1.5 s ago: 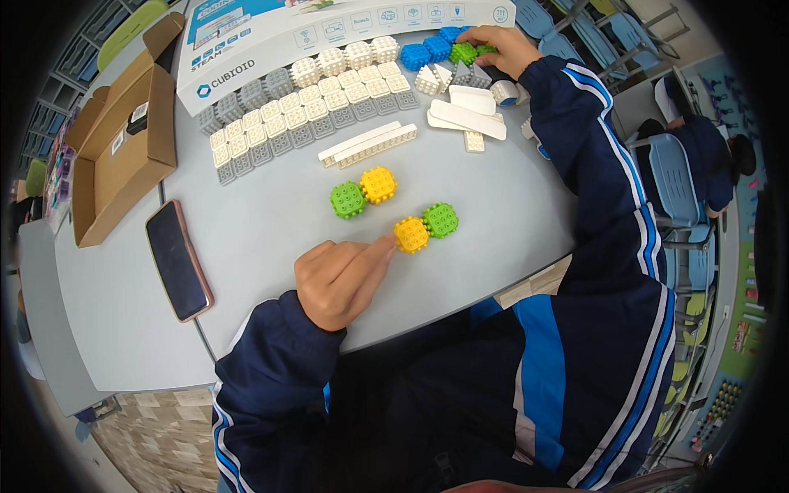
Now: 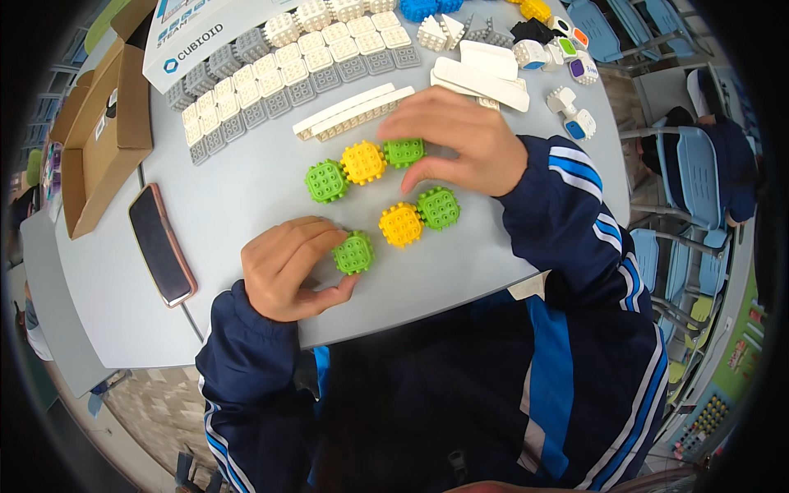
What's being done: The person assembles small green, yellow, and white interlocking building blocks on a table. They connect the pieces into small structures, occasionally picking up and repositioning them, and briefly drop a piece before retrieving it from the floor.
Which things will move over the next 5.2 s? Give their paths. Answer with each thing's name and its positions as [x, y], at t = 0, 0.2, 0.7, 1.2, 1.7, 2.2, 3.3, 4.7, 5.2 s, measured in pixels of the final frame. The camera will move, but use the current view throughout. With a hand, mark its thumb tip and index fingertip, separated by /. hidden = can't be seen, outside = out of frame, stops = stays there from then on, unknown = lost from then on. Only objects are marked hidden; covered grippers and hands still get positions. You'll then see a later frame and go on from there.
green studded cube block: [325, 181] [325, 181] [325, 181] [332, 181] [321, 181] [308, 186] [308, 186] [307, 194] [308, 195]
yellow studded cube block: [362, 163] [362, 163] [362, 163] [362, 163] [353, 159] [338, 166] stops
green studded cube block: [403, 150] [401, 147] [402, 145] [402, 145] [396, 141] [381, 158] stops
yellow studded cube block: [401, 224] [401, 224] [388, 242] stops
green studded cube block: [438, 208] [438, 208] [424, 218] [431, 216] [428, 218] [442, 211] stops
left hand: [342, 267]/[339, 234] [349, 263]/[341, 225] [368, 258]/[364, 220] [366, 267]/[353, 190] [353, 241]/[348, 173] [351, 265]/[336, 197] [343, 260]/[337, 216] [310, 214]/[302, 179] [309, 214]/[294, 181]
right hand: [406, 184]/[386, 133] [437, 204]/[412, 149] [420, 247]/[395, 217] [414, 252]/[407, 197] [418, 223]/[420, 153] [422, 252]/[399, 197] [442, 91]/[439, 55] [396, 39]/[414, 24] [398, 41]/[415, 20]

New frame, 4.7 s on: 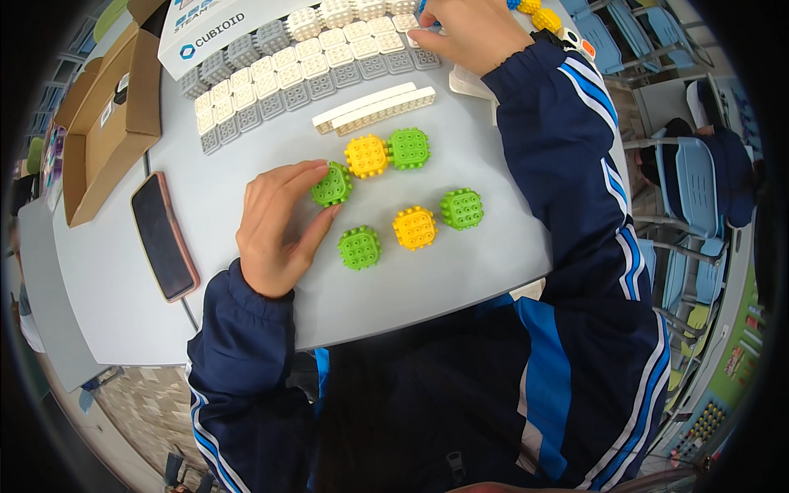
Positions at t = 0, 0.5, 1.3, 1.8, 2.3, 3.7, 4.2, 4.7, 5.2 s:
green studded cube block: [329, 184] [331, 184] [353, 206] [350, 220] [349, 232] [363, 279] [368, 271] [368, 272] [373, 287]
small white square connector plate: [415, 39] [416, 39] [372, 181] [370, 198] [362, 201] [360, 245] [356, 235] [354, 237] [354, 262]
left hand: [326, 208]/[321, 170] [325, 207]/[314, 171] [362, 232]/[322, 196] [370, 239]/[328, 209] [373, 260]/[318, 220] [394, 334]/[332, 242] [388, 304]/[334, 215] [381, 296]/[334, 227] [384, 292]/[340, 245]
right hand: [418, 41]/[436, 28] [419, 43]/[437, 24] [389, 202]/[385, 152] [391, 225]/[375, 177] [385, 228]/[365, 184] [394, 290]/[356, 234] [396, 274]/[367, 222] [396, 274]/[354, 231] [401, 284]/[349, 253]

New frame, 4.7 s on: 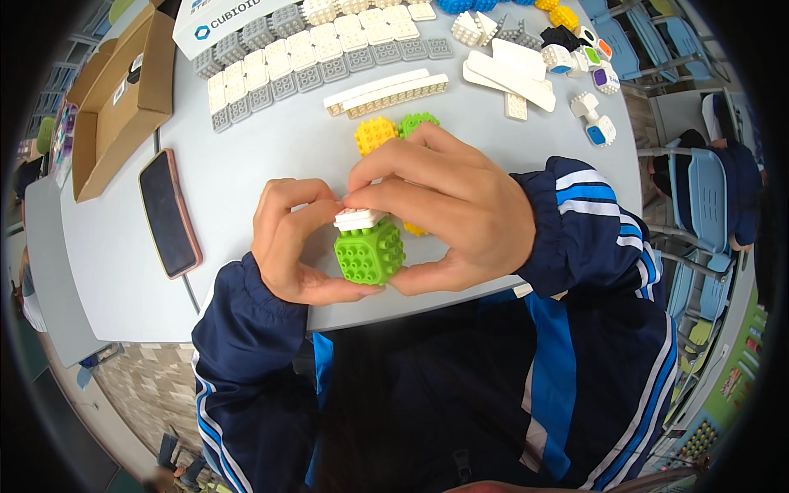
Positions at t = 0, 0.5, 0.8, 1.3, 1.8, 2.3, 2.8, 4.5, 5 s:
green studded cube block: [369, 253] [373, 269] [371, 272] [375, 271] [374, 267] [370, 260] [375, 284] [335, 177] [331, 211]
yellow studded cube block: [376, 137] [376, 137] [376, 137] [376, 137] [376, 137] [376, 137] [376, 137] [379, 162] [322, 253]
small white square connector plate: [357, 219] [357, 245] [358, 246] [357, 248] [355, 239] [357, 234] [365, 256] [356, 170] [328, 233]
left hand: [382, 282]/[337, 207] [386, 278]/[342, 226] [387, 288]/[343, 236] [392, 300]/[339, 238] [386, 305]/[340, 237] [380, 287]/[338, 235] [386, 308]/[355, 247] [308, 181]/[323, 156] [326, 176]/[347, 166]
right hand: [399, 259]/[357, 210] [403, 270]/[351, 234] [402, 272]/[352, 235] [399, 273]/[346, 237] [399, 273]/[348, 228] [393, 267]/[349, 229] [391, 289]/[364, 247] [405, 165]/[382, 141] [377, 231]/[376, 224]

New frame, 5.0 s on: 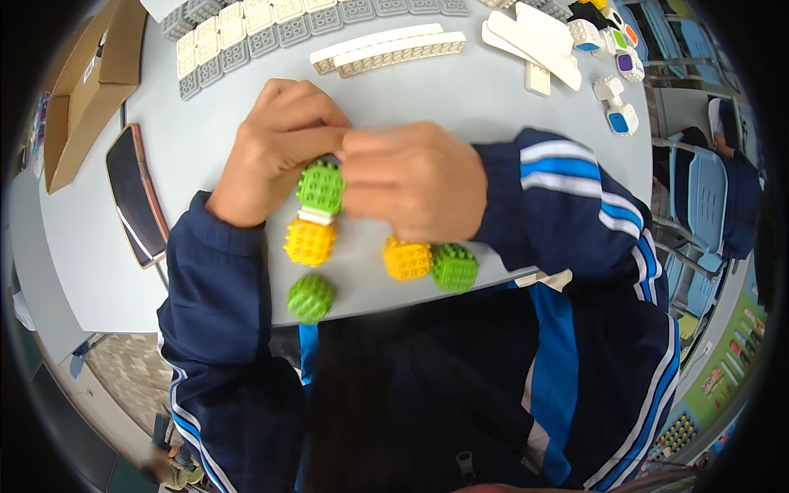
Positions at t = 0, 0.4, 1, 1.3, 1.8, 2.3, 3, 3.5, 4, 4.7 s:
green studded cube block: [320, 189] [321, 181] [326, 167] [330, 164] [329, 170] [310, 176] [327, 180] [301, 192] [297, 204] [291, 212]
yellow studded cube block: [309, 240] [372, 202] [367, 210] [364, 202] [369, 197] [362, 187] [361, 151] [335, 160] [329, 171] [324, 173]
small white square connector plate: [316, 216] [346, 192] [347, 191] [349, 180] [351, 179] [336, 179] [338, 166] [312, 176] [309, 191] [305, 198]
small white square connector plate: outside outside outside outside outside outside outside outside [349, 150] [346, 154]
left hand: [315, 146]/[340, 135] [202, 145]/[210, 112] [193, 307]/[176, 298] [304, 252]/[252, 200] [355, 225]/[311, 122] [360, 215]/[333, 118] [369, 169]/[374, 126] [350, 172]/[343, 128] [355, 183]/[338, 136] [351, 185]/[341, 132]
right hand: [373, 211]/[373, 205] [388, 174]/[368, 154] [369, 233]/[309, 184] [359, 220]/[303, 150] [370, 226]/[303, 152] [394, 195]/[336, 104] outside outside [385, 175]/[382, 154] [370, 201]/[366, 167]

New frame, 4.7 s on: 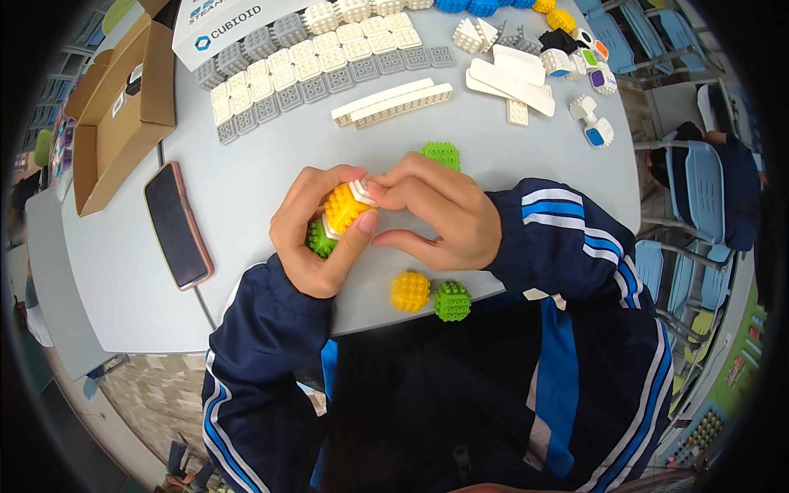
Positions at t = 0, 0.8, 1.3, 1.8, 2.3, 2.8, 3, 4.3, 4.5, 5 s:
green studded cube block: [322, 238] [319, 233] [335, 229] [335, 243] [336, 244] [334, 268] [329, 261] [374, 310] [361, 294] [345, 197]
yellow studded cube block: [345, 207] [342, 207] [368, 206] [366, 227] [367, 232] [373, 229] [371, 232] [439, 275] [425, 262] [382, 182]
green studded cube block: [440, 157] [440, 157] [424, 189] [412, 215] [412, 226] [417, 207] [433, 203] [517, 254] [498, 247] [425, 173]
small white square connector plate: [330, 228] [327, 224] [348, 220] [345, 236] [347, 239] [349, 249] [347, 247] [402, 292] [389, 278] [361, 189]
small white square connector plate: [362, 191] [363, 189] [390, 197] [388, 219] [388, 226] [399, 215] [398, 221] [478, 262] [463, 252] [406, 179]
left hand: [368, 215]/[357, 174] [361, 210]/[351, 166] [389, 222]/[370, 182] [378, 238]/[370, 211] [378, 242]/[364, 221] [333, 223]/[353, 154] [319, 185]/[340, 161] [405, 156]/[472, 120] [329, 139]/[426, 134] [336, 121]/[377, 116]
right hand: [384, 228]/[379, 199] [420, 199]/[404, 150] [418, 216]/[402, 173] [406, 245]/[380, 198] [406, 253]/[377, 209] [462, 224]/[320, 205] [433, 225]/[324, 213] [532, 258]/[299, 225] [507, 259]/[316, 211] [378, 128]/[353, 112]

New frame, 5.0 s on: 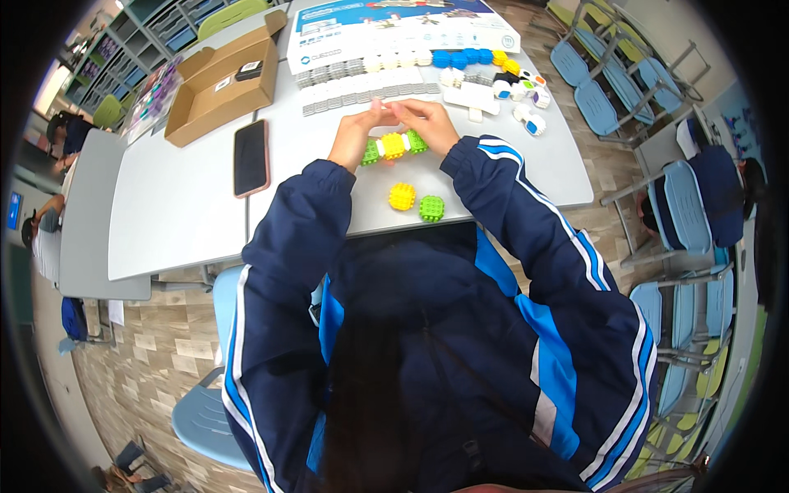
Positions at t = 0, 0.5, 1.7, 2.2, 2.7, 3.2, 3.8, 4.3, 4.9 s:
green studded cube block: [370, 152] [335, 170] [292, 158] [311, 162] [332, 168] [340, 165] hidden hidden hidden
yellow studded cube block: [392, 145] [351, 152] [304, 138] [306, 136] [344, 160] [356, 156] [326, 146] [308, 133] hidden
green studded cube block: [417, 141] [369, 136] [317, 120] [317, 119] [361, 148] [375, 143] [342, 131] [323, 119] hidden
small white square connector plate: [380, 148] [343, 161] hidden hidden hidden [345, 162] hidden hidden hidden
small white square connector plate: [406, 143] [360, 144] hidden hidden [351, 154] [365, 150] hidden hidden hidden
left hand: [374, 99]/[393, 113] [344, 135]/[350, 129] [309, 125]/[305, 116] [319, 134]/[313, 128] [359, 166]/[351, 148] [373, 163]/[363, 145] [341, 150]/[332, 133] [324, 137]/[309, 115] [550, 168]/[550, 129]
right hand: [392, 108]/[381, 107] [497, 155]/[491, 145] [451, 288]/[446, 287] [459, 291]/[453, 293] [465, 303]/[465, 302] [463, 300]/[469, 296] [458, 287]/[467, 292] [454, 283]/[456, 295] [451, 285]/[451, 298]

